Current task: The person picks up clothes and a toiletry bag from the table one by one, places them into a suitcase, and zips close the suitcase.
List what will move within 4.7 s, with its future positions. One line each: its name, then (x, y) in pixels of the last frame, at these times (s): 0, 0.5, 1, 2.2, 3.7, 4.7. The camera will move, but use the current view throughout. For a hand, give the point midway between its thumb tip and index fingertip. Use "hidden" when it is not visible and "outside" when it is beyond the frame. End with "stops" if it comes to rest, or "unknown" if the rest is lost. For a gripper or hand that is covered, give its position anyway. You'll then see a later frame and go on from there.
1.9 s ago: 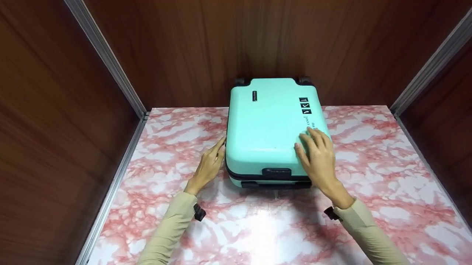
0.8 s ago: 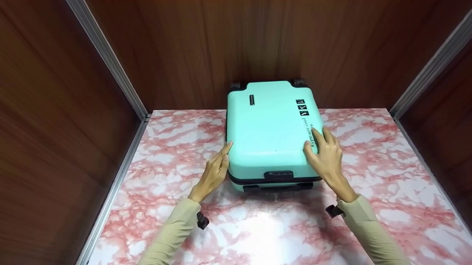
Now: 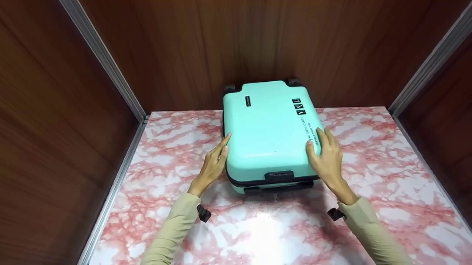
mint green hard-shell suitcase: (272, 136) (271, 137) (269, 140) (267, 141) (267, 144) (264, 144)
left hand: (233, 138) (233, 142) (234, 149) (232, 138) (238, 139) (233, 136)
right hand: (317, 133) (318, 131) (318, 131) (323, 135) (327, 133) (326, 131)

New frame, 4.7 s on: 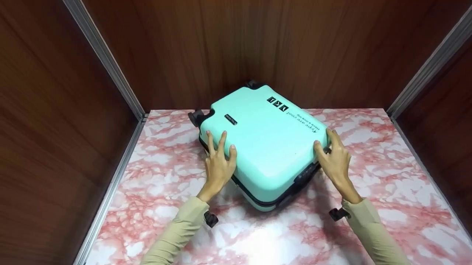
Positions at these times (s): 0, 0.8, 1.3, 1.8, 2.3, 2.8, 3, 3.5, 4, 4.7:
left hand: (233, 136) (216, 123) (217, 124) (214, 130) (207, 129) (208, 135) (205, 134) (206, 132) (209, 138) (216, 145)
right hand: (326, 132) (319, 144) (320, 142) (321, 136) (313, 149) (318, 139) (318, 141) (302, 164) (312, 157) (325, 147)

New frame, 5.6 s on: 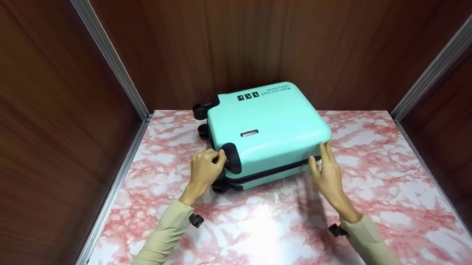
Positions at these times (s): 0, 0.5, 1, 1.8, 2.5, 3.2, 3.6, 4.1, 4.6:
left hand: (224, 155) (222, 157) (230, 163) (262, 175) (296, 180) (285, 169) (276, 160) (275, 160) unknown
right hand: (320, 147) (308, 152) (309, 146) (313, 138) (315, 128) (317, 132) (312, 127) stops

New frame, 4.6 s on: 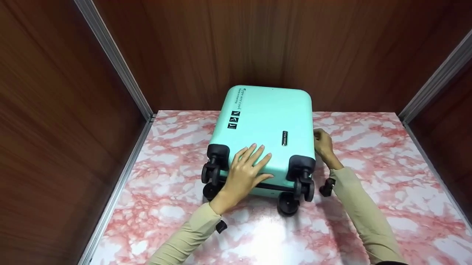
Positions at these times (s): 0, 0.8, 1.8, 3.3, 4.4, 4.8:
mint green hard-shell suitcase: (263, 142) (263, 142) (263, 142) (268, 139) stops
right hand: (315, 131) (316, 130) (320, 138) (322, 146) (332, 155) (331, 160)

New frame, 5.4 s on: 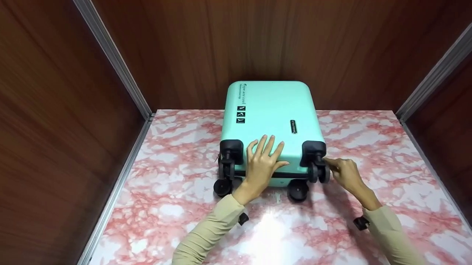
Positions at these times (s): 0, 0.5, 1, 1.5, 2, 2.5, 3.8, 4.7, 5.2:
right hand: (331, 160) (330, 168) (328, 173) (331, 178) (328, 183) (327, 183) (310, 183) (291, 182) (293, 187)

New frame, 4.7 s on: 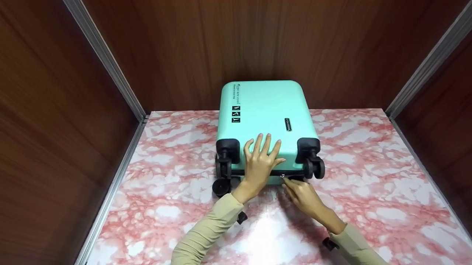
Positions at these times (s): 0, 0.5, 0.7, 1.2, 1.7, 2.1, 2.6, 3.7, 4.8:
left hand: (287, 148) (282, 166) (282, 175) (284, 179) (285, 181) (282, 182) (284, 177) (272, 177) (253, 178)
right hand: (286, 180) (289, 184) (286, 184) (285, 185) (289, 183) (287, 177) (285, 153) (275, 149) (275, 149)

